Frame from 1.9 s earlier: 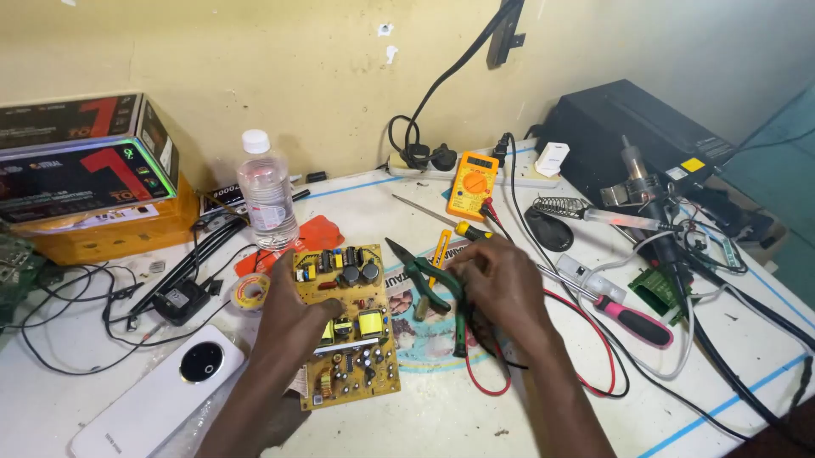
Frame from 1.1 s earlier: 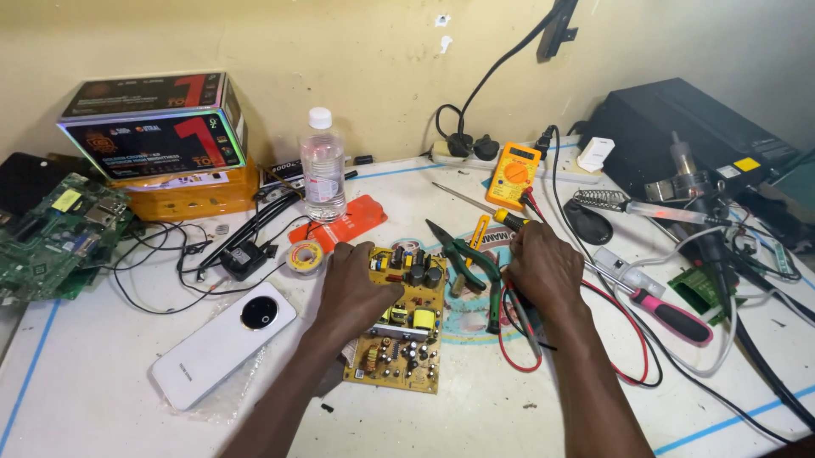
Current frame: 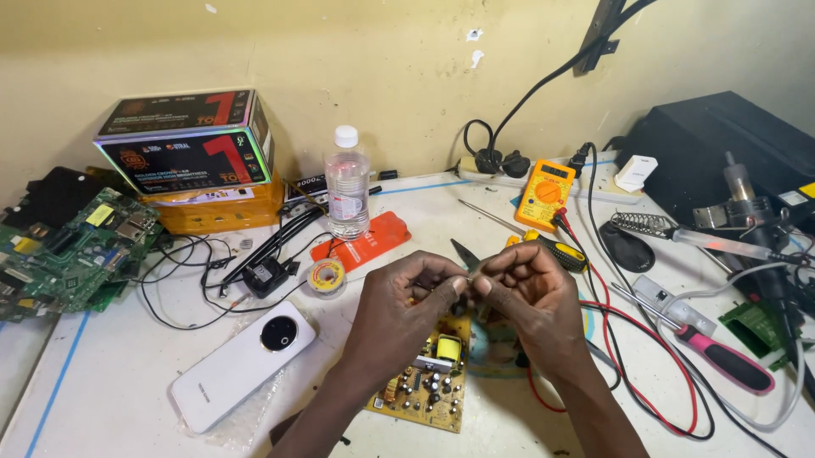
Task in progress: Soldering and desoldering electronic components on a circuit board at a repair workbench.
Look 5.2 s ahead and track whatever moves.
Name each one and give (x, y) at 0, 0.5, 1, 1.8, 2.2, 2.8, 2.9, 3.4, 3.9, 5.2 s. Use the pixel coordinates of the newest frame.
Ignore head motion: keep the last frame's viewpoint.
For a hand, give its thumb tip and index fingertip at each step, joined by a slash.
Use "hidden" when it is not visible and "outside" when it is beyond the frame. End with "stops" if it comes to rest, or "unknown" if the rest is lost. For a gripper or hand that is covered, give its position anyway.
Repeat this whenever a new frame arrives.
green-handled needle-nose pliers: (471, 261) (471, 261) (471, 261) (471, 261) (471, 261) (483, 277) (493, 265) (488, 272) (475, 278) (472, 287)
small electronic component with wire leads: (470, 277) (469, 275) (466, 275) (455, 282) (458, 264) (454, 263) (449, 261) (432, 250) (429, 246) (431, 253)
left hand: (462, 283)/(466, 281) (466, 280)/(465, 274) (463, 284)/(462, 277) (447, 272)/(443, 268) (447, 271)/(454, 254) (450, 271)/(450, 257) (442, 267)/(443, 256) (428, 257)/(423, 244) (426, 255)/(423, 244) (430, 260)/(428, 253)
right hand: (480, 285)/(493, 269) (484, 279)/(483, 268) (479, 277)/(476, 270) (573, 270)/(573, 265) (563, 273)/(567, 267) (484, 286)/(502, 287) (508, 266)/(515, 279) (476, 270)/(483, 287) (479, 283)/(479, 300) (463, 295)/(474, 319)

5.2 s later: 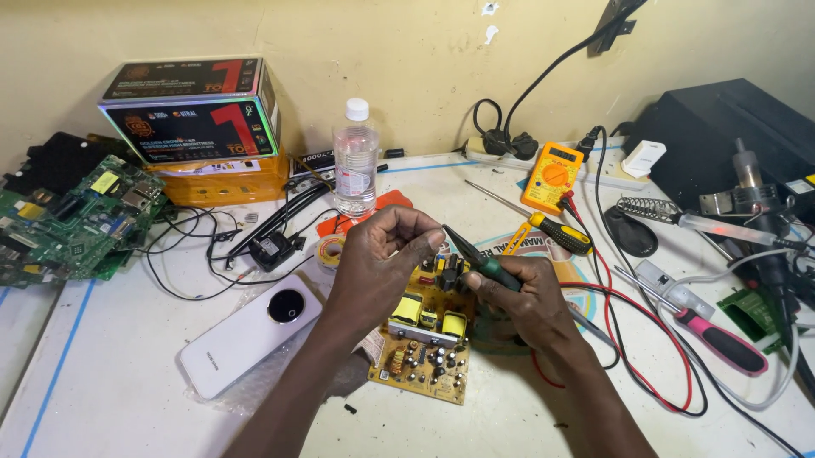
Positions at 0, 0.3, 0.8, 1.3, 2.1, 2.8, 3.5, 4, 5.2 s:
green-handled needle-nose pliers: (484, 263) (485, 265) (484, 268) (483, 261) (487, 256) (495, 259) (499, 259) (497, 255) (528, 240)
small electronic component with wire leads: (443, 229) (443, 231) (441, 234) (438, 225) (438, 231) (444, 243) (446, 240) (445, 235) (455, 251)
left hand: (442, 235)/(439, 230) (441, 237)/(439, 230) (439, 239)/(437, 231) (433, 229)/(432, 220) (431, 230)/(435, 233) (440, 247)/(443, 256) (439, 241)/(443, 250) (443, 238)/(446, 246) (453, 241)/(456, 245)
right hand: (471, 273)/(482, 297) (470, 281)/(483, 307) (473, 284)/(479, 310) (471, 270)/(475, 295) (491, 264)/(503, 271) (504, 261)/(511, 277) (506, 273)/(517, 271) (505, 264)/(516, 271) (522, 253)/(547, 260)

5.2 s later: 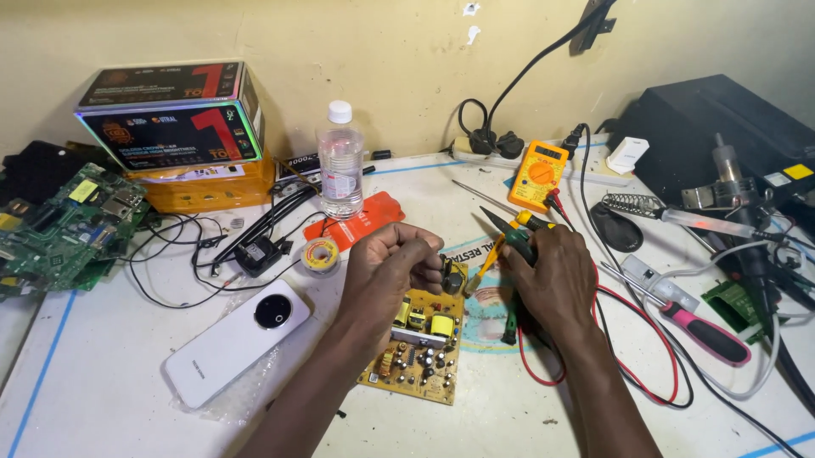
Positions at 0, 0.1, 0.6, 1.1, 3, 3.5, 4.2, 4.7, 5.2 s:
yellow circuit board: (416, 328) (416, 328) (416, 328) (416, 328) (416, 328) (416, 328) (418, 314) (416, 265) (425, 265)
green-handled needle-nose pliers: (514, 238) (510, 242) (496, 223) stops
small electronic component with wire leads: (439, 251) (442, 251) (455, 257) (458, 261) (455, 247) (464, 269) (451, 297) (470, 251) (463, 256)
left hand: (437, 241)/(440, 245) (439, 245)/(442, 247) (451, 256)/(450, 260) (453, 261)/(453, 266) (701, 8)/(725, 16) (425, 278)/(401, 276) (430, 299)/(395, 272) (422, 283)/(407, 240) (430, 290)/(424, 251)
right hand: (509, 251)/(533, 257) (507, 253)/(530, 258) (466, 269)/(475, 241) (467, 261)/(464, 249) (480, 245)/(489, 254) (469, 277)/(475, 273) (460, 301)/(458, 291) (479, 253)/(480, 246) (473, 255)/(471, 255)

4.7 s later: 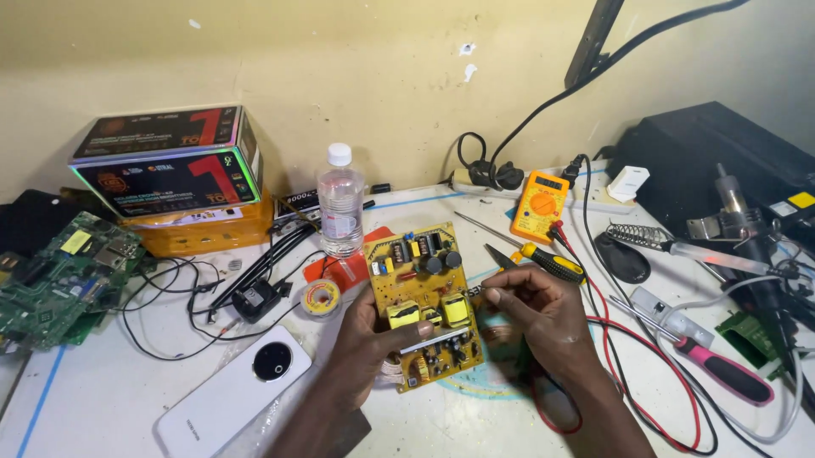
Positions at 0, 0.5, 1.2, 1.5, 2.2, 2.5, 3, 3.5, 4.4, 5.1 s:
yellow circuit board: (423, 307) (432, 306) (434, 308) (433, 310) (433, 310) (434, 312) (439, 315) (438, 318) (435, 336) (440, 348)
small electronic component with wire leads: (478, 291) (472, 298) (468, 295) (465, 295) (461, 295) (462, 296) (469, 300) (469, 299) (467, 294) (454, 320)
left hand: (431, 331)/(413, 282) (439, 337)/(431, 294) (442, 338)/(435, 296) (448, 343)/(434, 298) (447, 343)/(432, 300) (446, 343)/(433, 301) (453, 351)/(438, 306) (453, 347)/(437, 305) (448, 326)/(421, 321) (442, 331)/(456, 320)
right hand: (488, 294)/(488, 286) (481, 297)/(479, 297) (476, 294)/(475, 298) (475, 290)/(470, 286) (468, 295)/(468, 290) (468, 296)/(469, 292) (478, 305)/(477, 300) (478, 296)/(472, 291) (479, 290)/(476, 290) (461, 317)/(478, 307)

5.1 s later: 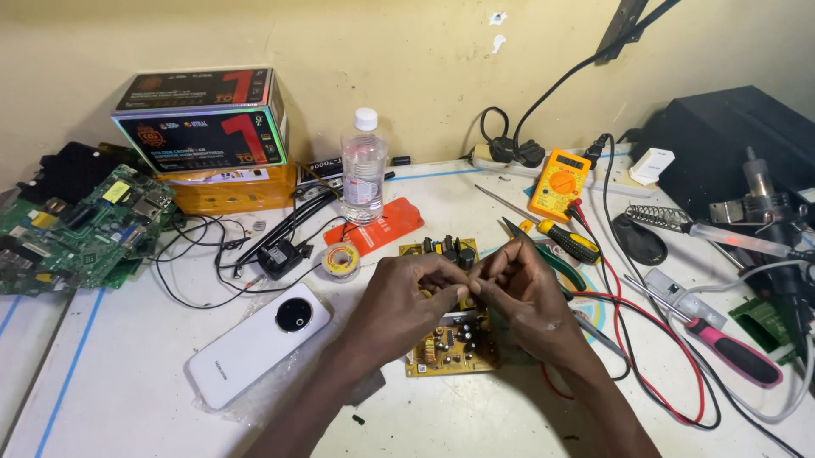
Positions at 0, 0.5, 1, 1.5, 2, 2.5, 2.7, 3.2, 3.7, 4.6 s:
small electronic component with wire leads: (469, 281) (472, 279) (475, 281) (476, 282) (473, 275) (467, 280) (467, 280) (480, 270) (485, 265) (473, 284)
left hand: (458, 288)/(472, 280) (456, 280)/(458, 279) (469, 284)/(469, 285) (467, 287)/(470, 286) (459, 281)/(462, 281) (459, 284)/(459, 287) (457, 286)/(458, 288) (445, 270)/(438, 263) (423, 242)/(381, 250) (438, 279)/(394, 236)
right hand: (475, 281)/(492, 272) (484, 276)/(497, 264) (480, 276)/(500, 264) (482, 279)/(500, 264) (484, 280)/(487, 264) (477, 280)/(471, 275) (477, 279)/(471, 272) (487, 271)/(486, 262) (491, 272)/(490, 266) (486, 284)/(482, 275)

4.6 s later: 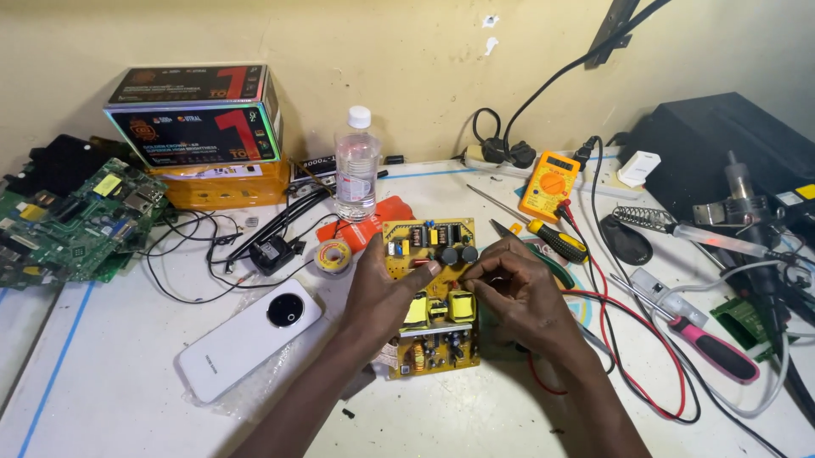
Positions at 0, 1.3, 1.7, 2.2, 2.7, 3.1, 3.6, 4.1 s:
yellow circuit board: (430, 298) (452, 256) (457, 298) (453, 292) (452, 284) stops
small electronic component with wire leads: (462, 281) hidden hidden (533, 227) (480, 250) (470, 264) (462, 269) (471, 267)
left hand: (428, 276)/(386, 234) (395, 234)/(413, 233) (439, 294)/(439, 257) (441, 291)/(432, 261) (450, 287)/(436, 250) (447, 287)/(440, 255) (455, 295)/(450, 254) (449, 295)/(446, 252)
right hand: (475, 281)/(471, 273) (515, 243)/(521, 229) (498, 260)/(504, 236) (551, 229)/(549, 215) (493, 261)/(494, 244) (475, 273)/(473, 263) (469, 275)/(469, 269) (481, 276)/(473, 262)

